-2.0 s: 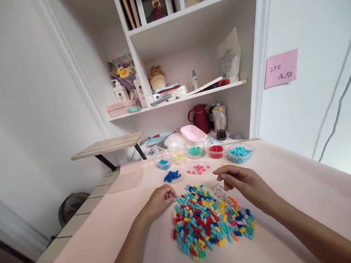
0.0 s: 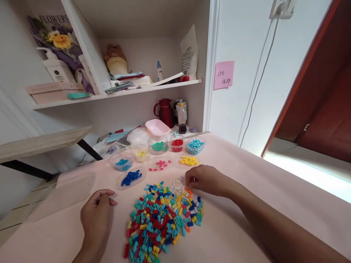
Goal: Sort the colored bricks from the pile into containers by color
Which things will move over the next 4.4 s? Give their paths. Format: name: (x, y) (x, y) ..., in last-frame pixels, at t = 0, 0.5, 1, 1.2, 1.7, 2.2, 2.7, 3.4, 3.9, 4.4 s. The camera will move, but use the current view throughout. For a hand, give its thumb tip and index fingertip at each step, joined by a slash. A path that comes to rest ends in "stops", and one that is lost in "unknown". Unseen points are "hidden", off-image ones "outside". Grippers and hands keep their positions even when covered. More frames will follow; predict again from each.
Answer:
left hand: (109, 196)/(113, 193) (114, 195)/(116, 194) (115, 194)/(118, 194) (116, 194)/(120, 195) (119, 193)/(124, 198) (123, 193)/(128, 198) (122, 194)/(129, 197) stops
right hand: (193, 185)/(191, 188) (199, 189)/(197, 192) (209, 184)/(207, 186) (229, 187)/(222, 170) (226, 183)/(219, 167) (218, 179)/(212, 169) (181, 176)/(174, 176) (175, 196)/(170, 196) (179, 186)/(171, 189) (187, 182)/(179, 187)

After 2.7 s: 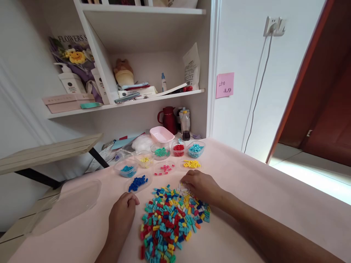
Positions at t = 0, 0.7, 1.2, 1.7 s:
right hand: (189, 183)/(182, 184) (184, 205)/(180, 204) (188, 194)/(180, 197) (196, 190)/(188, 195)

